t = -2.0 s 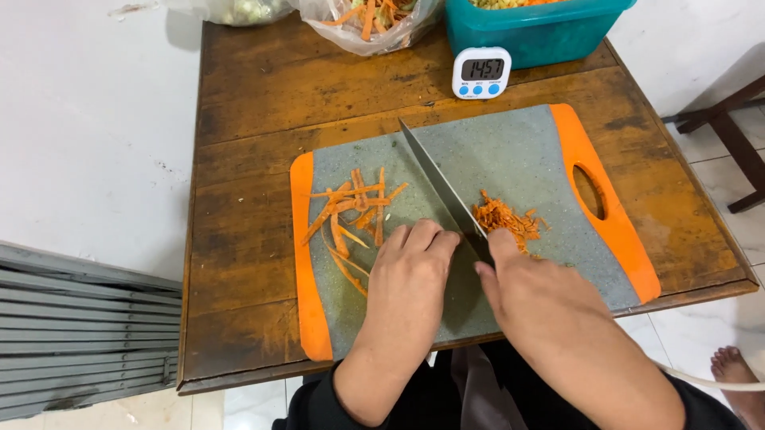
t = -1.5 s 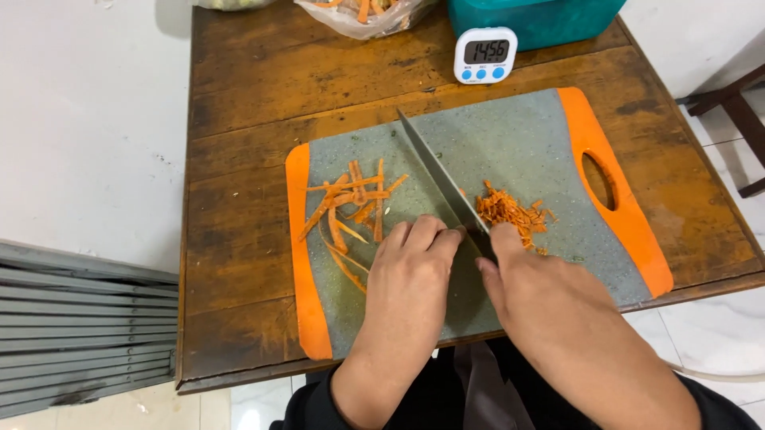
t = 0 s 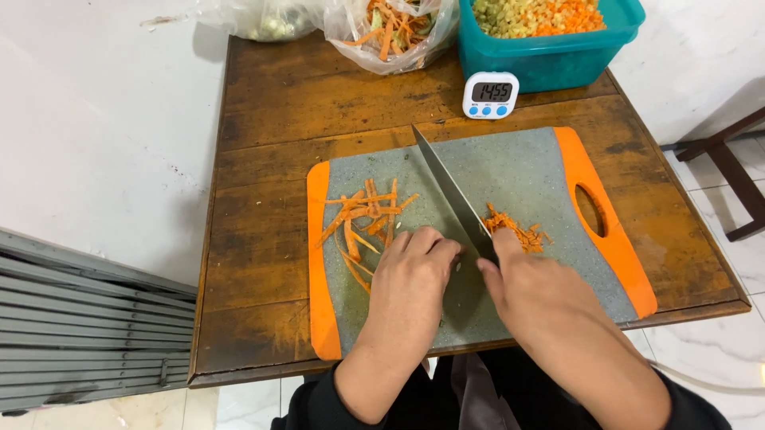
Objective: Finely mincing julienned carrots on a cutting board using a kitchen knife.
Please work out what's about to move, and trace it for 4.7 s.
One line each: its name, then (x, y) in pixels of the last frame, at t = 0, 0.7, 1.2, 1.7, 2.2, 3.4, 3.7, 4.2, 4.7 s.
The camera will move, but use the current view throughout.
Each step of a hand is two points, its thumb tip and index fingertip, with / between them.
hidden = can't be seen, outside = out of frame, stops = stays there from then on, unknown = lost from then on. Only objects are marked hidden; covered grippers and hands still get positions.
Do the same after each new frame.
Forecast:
left hand: (445, 261)/(454, 256) (437, 268)/(449, 262) (431, 270)/(456, 245) (423, 274)/(455, 245) (439, 266)/(458, 250) (434, 264)/(446, 265) stops

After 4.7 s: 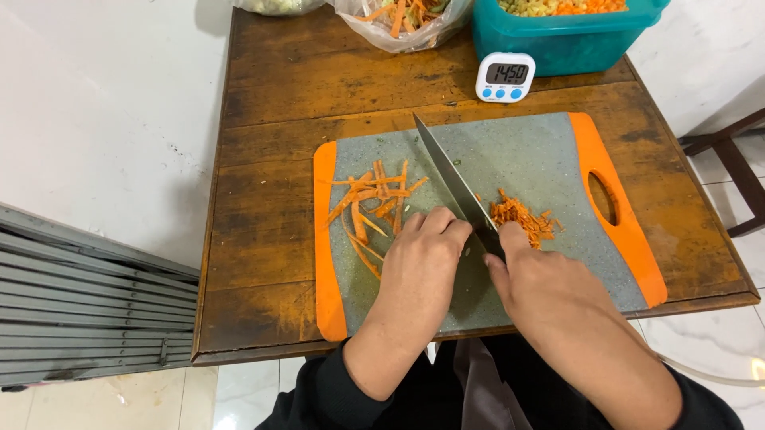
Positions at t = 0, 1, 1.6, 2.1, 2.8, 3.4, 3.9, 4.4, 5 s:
kitchen knife with black handle: (463, 192) (474, 191) (469, 192) (477, 188) (478, 195) (479, 192) (479, 183) (471, 184) (473, 181)
left hand: (439, 253)/(455, 250) (440, 253)/(457, 249) (452, 247)/(455, 246) (457, 236)/(461, 234) (450, 252)/(465, 236) (454, 245)/(463, 233) (462, 238)/(463, 234) (447, 242)/(453, 246) (447, 237)/(455, 242)
right hand: (490, 266)/(513, 262) (495, 258)/(521, 263) (493, 263)/(519, 258) (495, 253)/(513, 236) (494, 261)/(511, 252) (496, 256)/(515, 251) (494, 242)/(511, 239) stops

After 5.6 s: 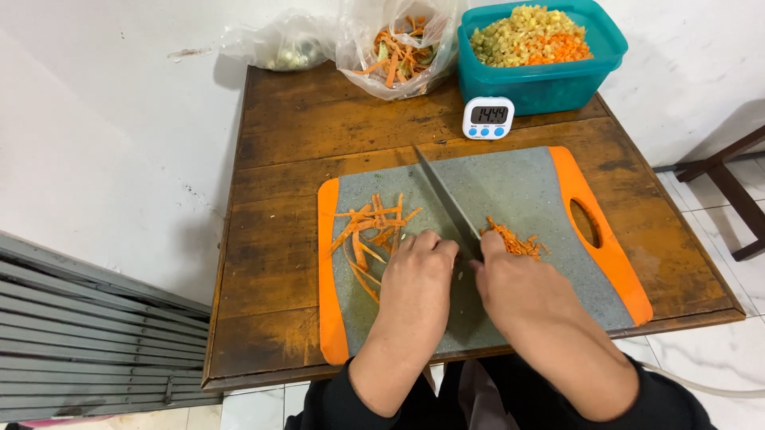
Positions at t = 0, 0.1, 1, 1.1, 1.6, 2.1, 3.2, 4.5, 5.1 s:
kitchen knife with black handle: (455, 214) (461, 216) (447, 224) (448, 218) (452, 221) (454, 226) stops
right hand: (476, 269)/(494, 267) (482, 275)/(503, 274) (474, 286)/(491, 287) (473, 273)/(490, 276) (478, 283)/(497, 284) (478, 288)/(500, 291) (477, 285)/(497, 280) (473, 287)/(498, 285) (474, 278)/(496, 288)

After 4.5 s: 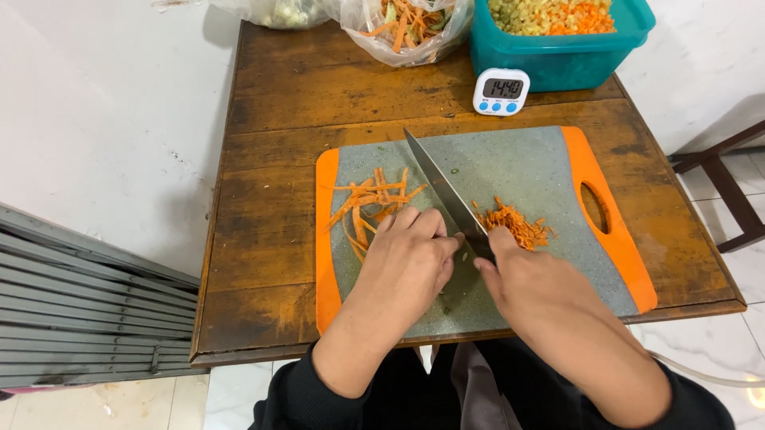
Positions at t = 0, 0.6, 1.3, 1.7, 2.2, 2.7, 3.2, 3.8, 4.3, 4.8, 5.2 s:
kitchen knife with black handle: (457, 207) (457, 206) (568, 209) (522, 216) (549, 207) (530, 219) (559, 197) (576, 189) (530, 249) (542, 259) (522, 248)
left hand: (448, 251)/(453, 248) (446, 257)/(449, 255) (459, 238)/(463, 231) (458, 228)/(477, 209) (467, 234)/(480, 202) (496, 240)/(513, 231) (468, 250)/(475, 221) (382, 231)/(386, 213) (369, 234)/(378, 217) (374, 231)/(378, 214) (379, 210)/(381, 203)
right hand: (478, 269)/(504, 268) (481, 259)/(503, 271) (577, 258)/(599, 281) (547, 267)/(559, 276) (567, 263)/(584, 254) (555, 276)/(546, 270) (583, 275)/(574, 266) (582, 252)/(577, 248) (548, 317)/(552, 313) (564, 327)/(568, 297) (545, 309)/(553, 288)

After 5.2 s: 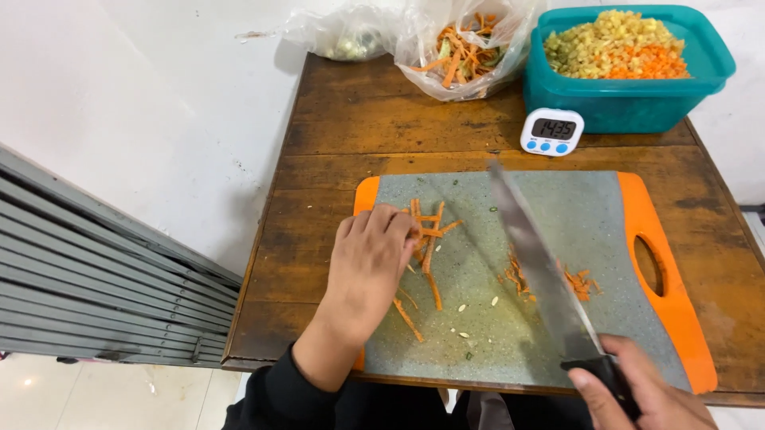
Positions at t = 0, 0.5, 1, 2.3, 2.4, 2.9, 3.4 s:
kitchen knife with black handle: (557, 299) (538, 290) (544, 285) (558, 275) (561, 275) (540, 280) (532, 281)
pile of minced carrot: (540, 279) (540, 279) (540, 279) (540, 279) (540, 279) (568, 274) (558, 273)
small bunch of julienned carrot strips: (416, 219) (403, 218) (413, 264) (524, 281) (527, 280) (515, 285) hidden
left hand: (409, 242)/(411, 236) (402, 225)/(405, 216) (408, 269)/(408, 260) (477, 295)/(512, 277) (489, 286)/(513, 280) (498, 302)/(508, 285) (508, 305)/(512, 285)
right hand: (577, 370)/(589, 348) (559, 354)/(577, 346) (562, 351)/(581, 336) (570, 339)/(592, 340) (571, 340)/(589, 333) (556, 349)/(571, 338) (550, 351)/(573, 345)

